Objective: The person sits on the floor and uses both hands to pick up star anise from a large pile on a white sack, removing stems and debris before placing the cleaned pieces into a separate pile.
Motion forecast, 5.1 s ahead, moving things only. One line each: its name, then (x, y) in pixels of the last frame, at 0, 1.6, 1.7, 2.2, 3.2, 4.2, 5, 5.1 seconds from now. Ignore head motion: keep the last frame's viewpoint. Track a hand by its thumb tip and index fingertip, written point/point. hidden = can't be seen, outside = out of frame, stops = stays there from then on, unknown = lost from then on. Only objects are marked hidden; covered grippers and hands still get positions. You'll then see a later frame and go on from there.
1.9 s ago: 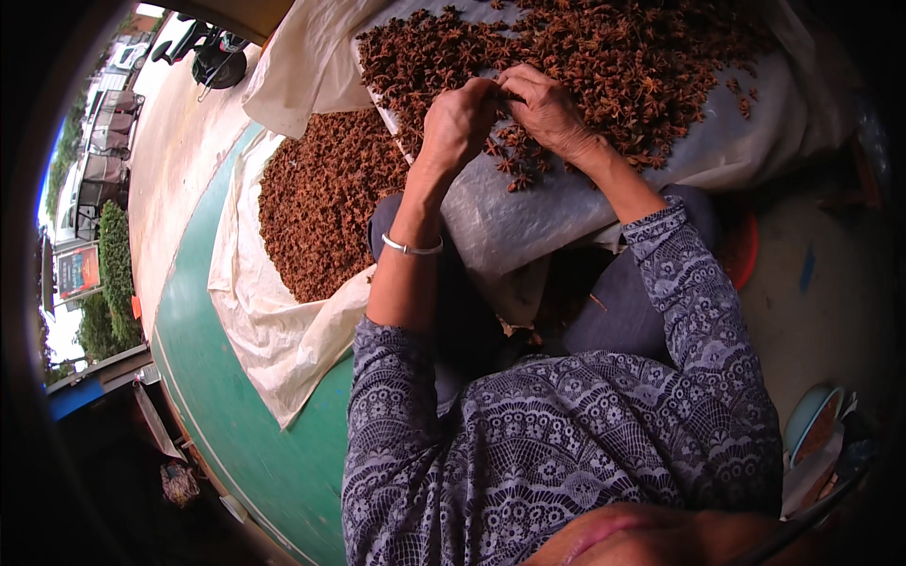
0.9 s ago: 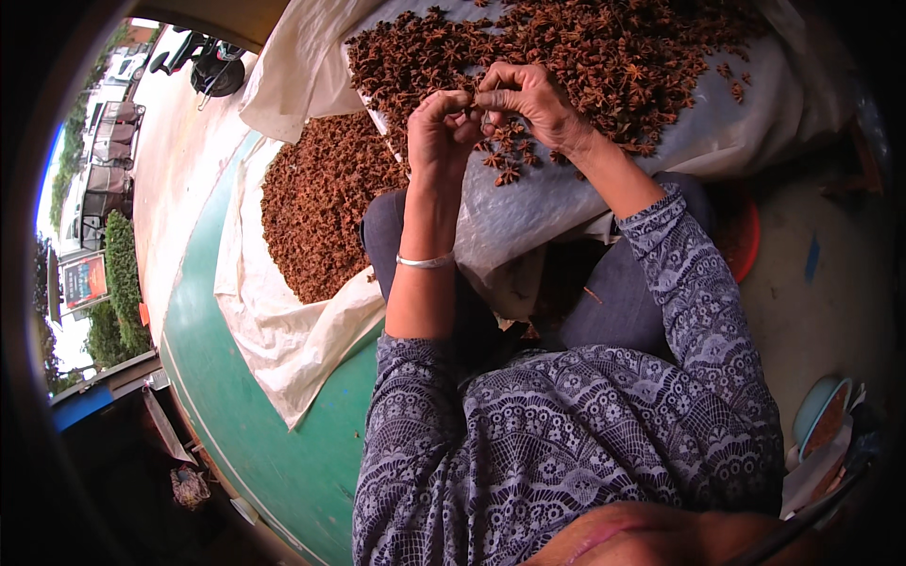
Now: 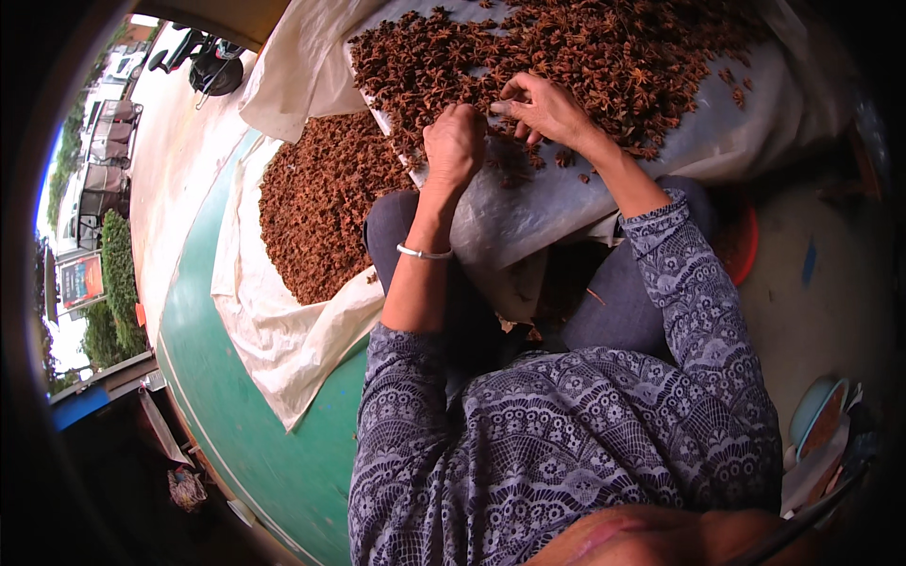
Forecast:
left hand: (483, 117)/(479, 116) (518, 188)/(516, 184) (501, 178)/(495, 166) (468, 122)/(461, 96) (421, 108)/(421, 115) (429, 110)/(424, 99) (478, 139)/(481, 104) (500, 137)/(501, 116)
right hand: (493, 106)/(503, 102) (516, 143)/(508, 143) (514, 145)/(509, 144) (506, 104)/(505, 101) (530, 186)/(523, 184) (621, 196)/(619, 199) (517, 122)/(532, 136) (507, 119)/(525, 134)

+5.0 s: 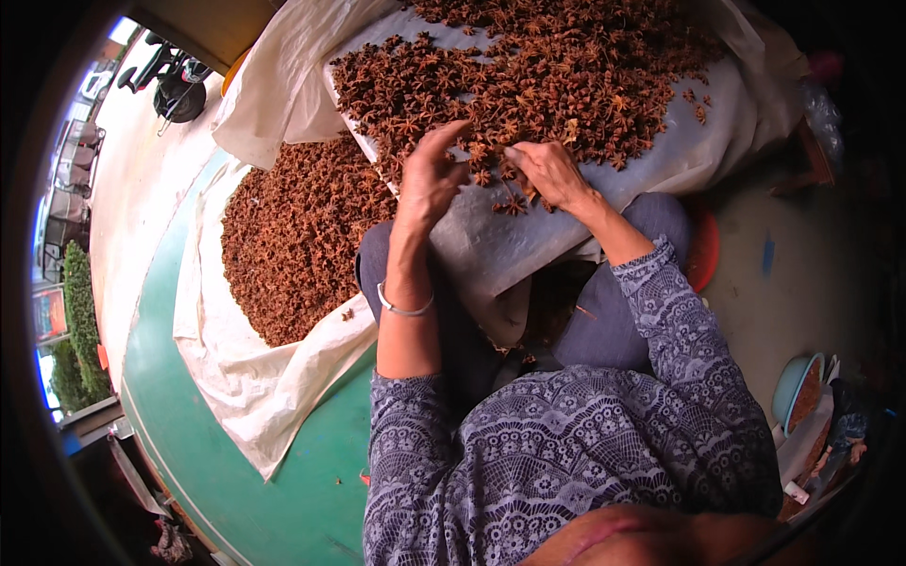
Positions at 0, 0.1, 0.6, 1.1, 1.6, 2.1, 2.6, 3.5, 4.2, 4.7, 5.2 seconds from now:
dry yellow-brown leaf: hidden hidden (533, 182) (526, 170) (520, 161) (586, 329) hidden hidden hidden hidden hidden
left hand: (467, 167)/(470, 132) (490, 164)/(490, 143) (469, 165)/(474, 160) (426, 134)/(428, 137) (513, 182)/(497, 169) (457, 145)/(463, 126) (434, 145)/(436, 127) (456, 168)/(451, 160) (493, 167)/(490, 163) (428, 140)/(429, 115) (425, 142)/(422, 135)
right hand: (505, 149)/(517, 163) (497, 146)/(511, 160) (580, 210)/(554, 213) (521, 183)/(502, 178) (518, 133)/(515, 133) (528, 167)/(517, 149) (511, 135)/(506, 132) (493, 148)/(487, 133) (504, 166)/(509, 165) (501, 245)/(501, 245) (507, 136)/(499, 125)

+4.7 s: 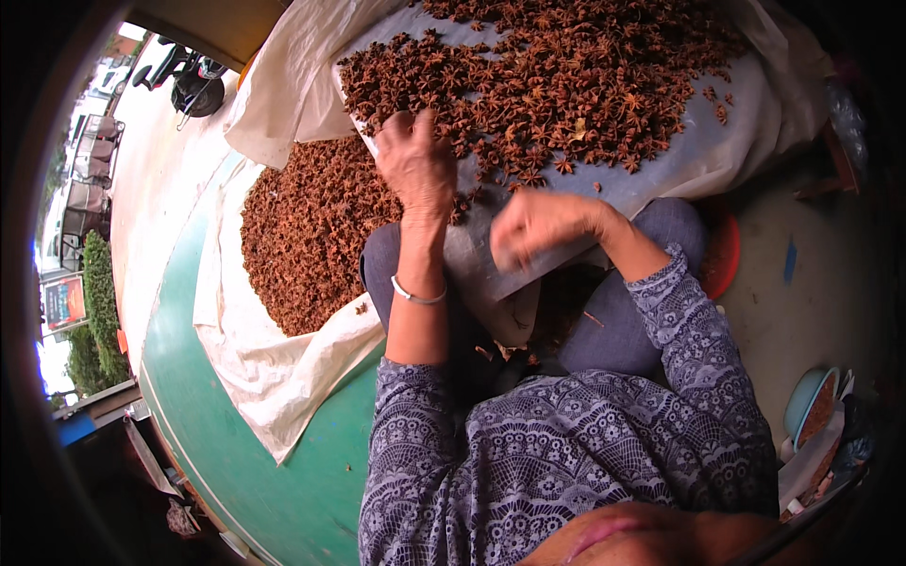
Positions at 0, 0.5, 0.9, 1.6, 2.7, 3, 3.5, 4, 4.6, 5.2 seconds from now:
left hand: (436, 140)/(436, 115) (432, 142)/(430, 135) (420, 133)/(402, 123) (469, 128)/(476, 124) (474, 152)/(477, 135) (475, 143)/(474, 139) (483, 121)/(475, 130) (379, 107)/(413, 96) (468, 124)/(468, 109) (471, 132)/(472, 126)
right hand: (504, 250)/(505, 250) (517, 136)/(508, 125) (481, 113)/(483, 118) (491, 120)/(496, 124) (496, 139)/(491, 130) (488, 138)/(485, 134) (509, 112)/(503, 102) (532, 202)/(520, 201) (508, 119)/(500, 113) (491, 130)/(496, 122)

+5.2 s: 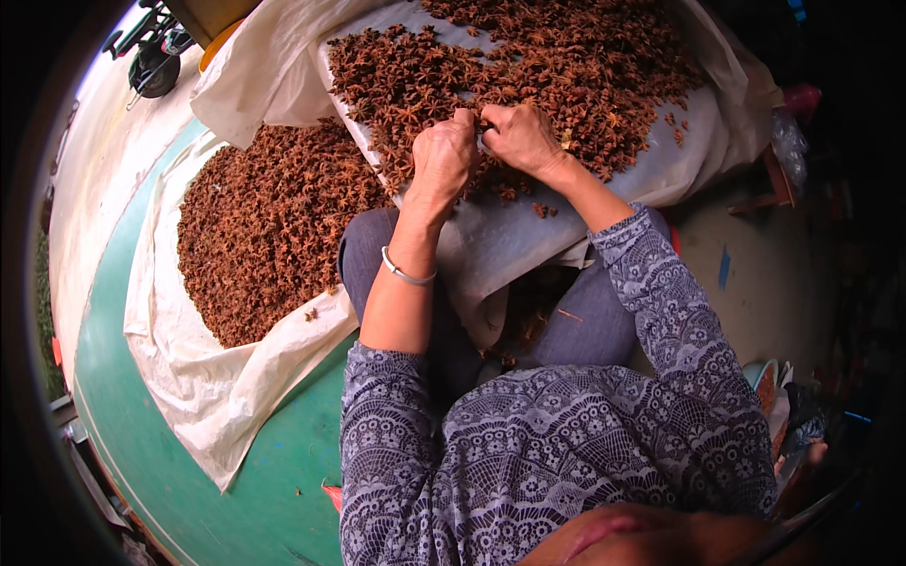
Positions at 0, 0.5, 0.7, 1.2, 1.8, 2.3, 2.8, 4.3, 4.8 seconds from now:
brown star anise pod: hidden hidden hidden hidden hidden hidden hidden (509, 146) (398, 117)
left hand: (466, 129)/(468, 123) (436, 106)/(438, 98) (398, 91)/(406, 90) (460, 107)/(462, 109) (442, 109)/(443, 84) (474, 129)/(464, 119) (445, 110)/(441, 99) (495, 132)/(502, 140) (381, 91)/(397, 88)
right hand: (485, 129)/(490, 123) (506, 166)/(500, 167) (472, 124)/(477, 119) (463, 112)/(465, 108) (528, 234)/(537, 241) (472, 118)/(470, 116) (546, 212)/(529, 224) (544, 148)/(534, 157) (461, 102)/(455, 100)

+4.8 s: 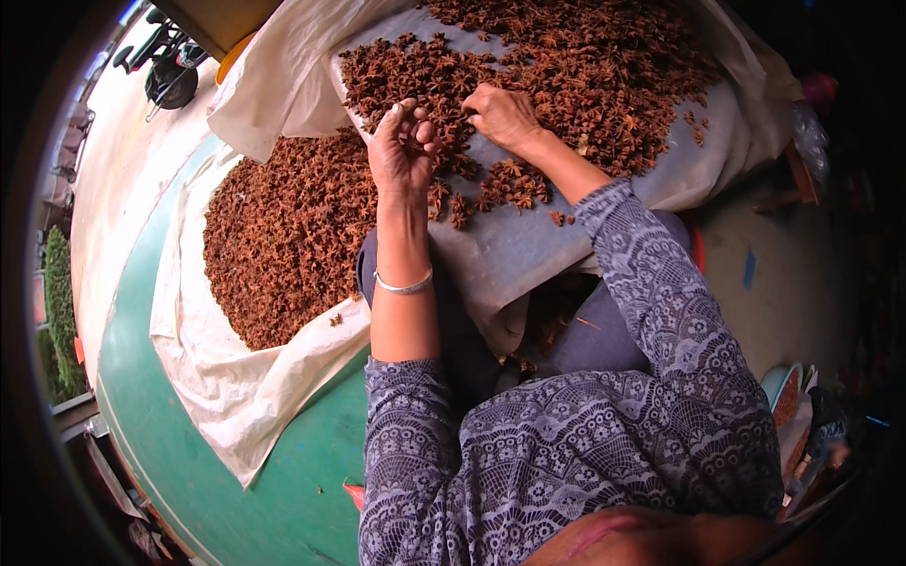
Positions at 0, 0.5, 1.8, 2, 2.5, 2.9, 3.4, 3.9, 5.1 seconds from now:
left hand: (391, 104)/(406, 101) (414, 102)/(422, 102) (459, 138)/(464, 126) (460, 130)/(463, 115) (434, 119)/(437, 102) (475, 162)/(473, 161) (465, 134)/(457, 124) (472, 138)/(467, 127) (470, 143)/(468, 143)
right hand: (474, 110)/(467, 108) (479, 99)/(480, 100) (514, 147)/(521, 139) (505, 135)/(512, 132) (540, 237)/(530, 246) (492, 156)/(486, 149) (461, 131)/(458, 123) (469, 121)/(468, 122) (493, 138)/(499, 143)

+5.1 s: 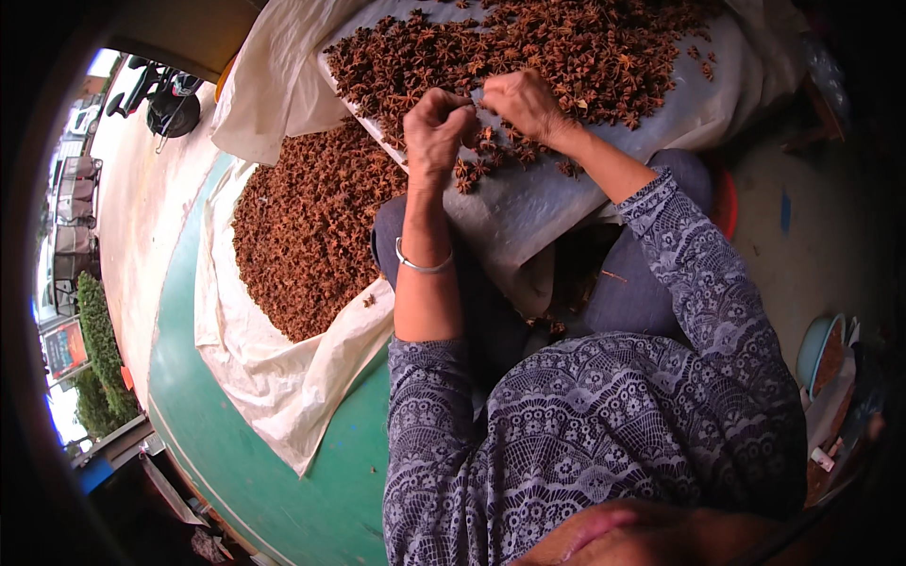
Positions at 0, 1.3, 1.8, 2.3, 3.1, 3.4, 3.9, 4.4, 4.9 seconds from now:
left hand: (458, 109)/(457, 110) (475, 124)/(478, 118) (464, 113)/(457, 115) (479, 173)/(498, 176) (478, 108)/(475, 110) (460, 90)/(462, 94) (463, 92)/(465, 89) (476, 104)/(477, 104) (468, 97)/(460, 99)
right hand: (483, 100)/(492, 104) (546, 188)/(536, 179) (517, 117)/(516, 105) (497, 50)/(492, 68) (500, 104)/(481, 87) (471, 111)/(475, 103) (466, 121)/(472, 126) (478, 120)/(481, 127) (466, 82)/(471, 92)

